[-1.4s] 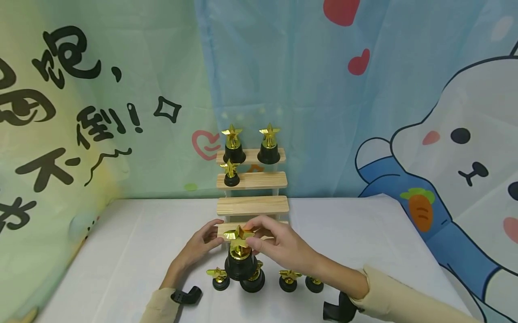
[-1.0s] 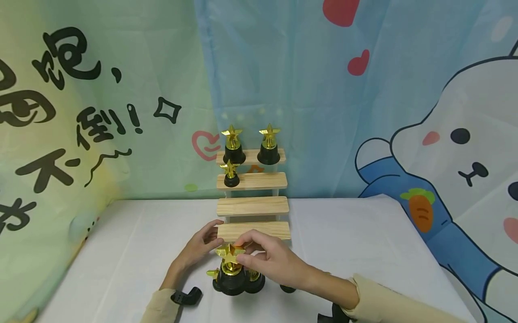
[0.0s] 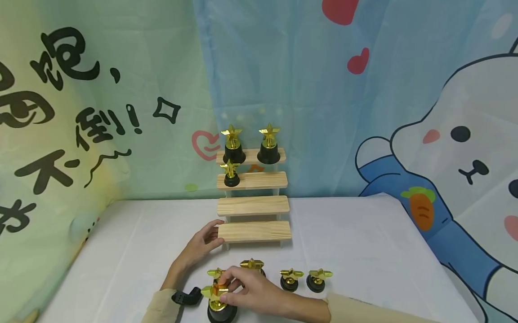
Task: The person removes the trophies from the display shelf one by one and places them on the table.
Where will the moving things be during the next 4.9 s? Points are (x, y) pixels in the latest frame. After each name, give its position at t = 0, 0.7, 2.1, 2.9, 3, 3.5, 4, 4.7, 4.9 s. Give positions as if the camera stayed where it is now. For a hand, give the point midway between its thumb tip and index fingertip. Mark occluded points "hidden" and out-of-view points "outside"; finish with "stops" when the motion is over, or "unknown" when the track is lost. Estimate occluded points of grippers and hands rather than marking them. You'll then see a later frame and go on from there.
right hand: (233, 284) (231, 294) (242, 235) (257, 166) (256, 165) (250, 165) (246, 167) (247, 170) (248, 173)

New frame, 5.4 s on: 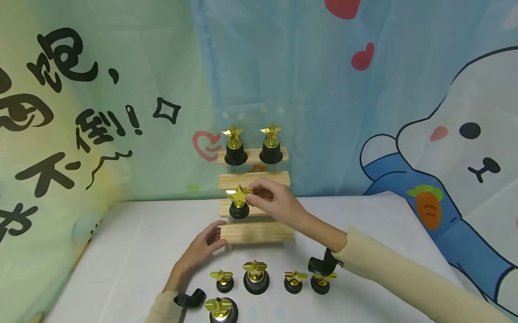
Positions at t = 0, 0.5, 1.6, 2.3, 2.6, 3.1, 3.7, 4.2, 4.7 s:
small gold star trophy: (239, 204) (249, 235) (255, 301) (257, 313) stops
right hand: (258, 193) (271, 224) (274, 285) (273, 301) (273, 302) (273, 303) (276, 306) (281, 299) (291, 293)

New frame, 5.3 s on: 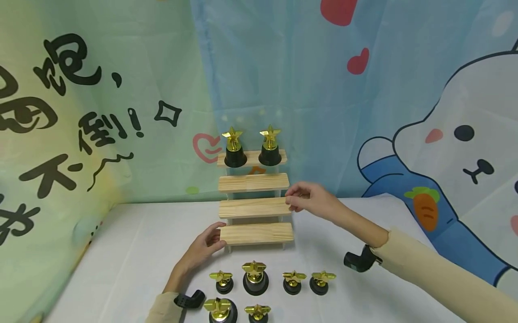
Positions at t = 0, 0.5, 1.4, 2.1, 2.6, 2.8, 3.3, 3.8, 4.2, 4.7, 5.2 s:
large gold star trophy: (270, 147) (270, 147) (270, 148) (273, 150) (270, 175) (271, 190) (276, 216) (280, 234) (289, 258) (295, 288) (295, 302)
right hand: (296, 197) (294, 151) (283, 135) (287, 139) (284, 161) (285, 175) (291, 199) (296, 217) (305, 239) (310, 266) (309, 284)

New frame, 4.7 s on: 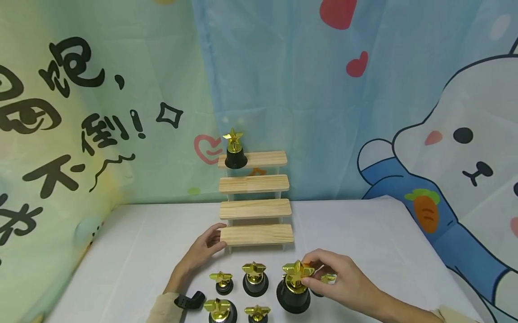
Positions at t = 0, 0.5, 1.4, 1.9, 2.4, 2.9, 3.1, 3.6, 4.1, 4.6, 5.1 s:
large gold star trophy: (295, 288) (295, 303) (295, 308) stops
right hand: (309, 267) (308, 285) (307, 292) (308, 298) (312, 292) (309, 254) (304, 238) (298, 197) (298, 170) (285, 158) (258, 139)

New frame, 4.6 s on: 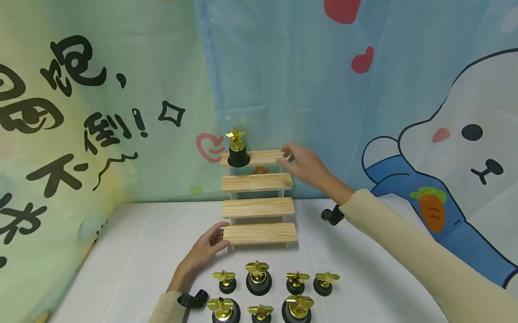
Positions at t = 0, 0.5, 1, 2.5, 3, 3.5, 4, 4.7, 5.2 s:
large gold star trophy: (237, 149) (237, 149) (238, 149) (251, 187) (261, 227) (291, 247) (328, 266) (339, 297) (338, 306)
right hand: (288, 156) (261, 137) (249, 135) (265, 169) (277, 206) (310, 225) (347, 243) (356, 272) (353, 284)

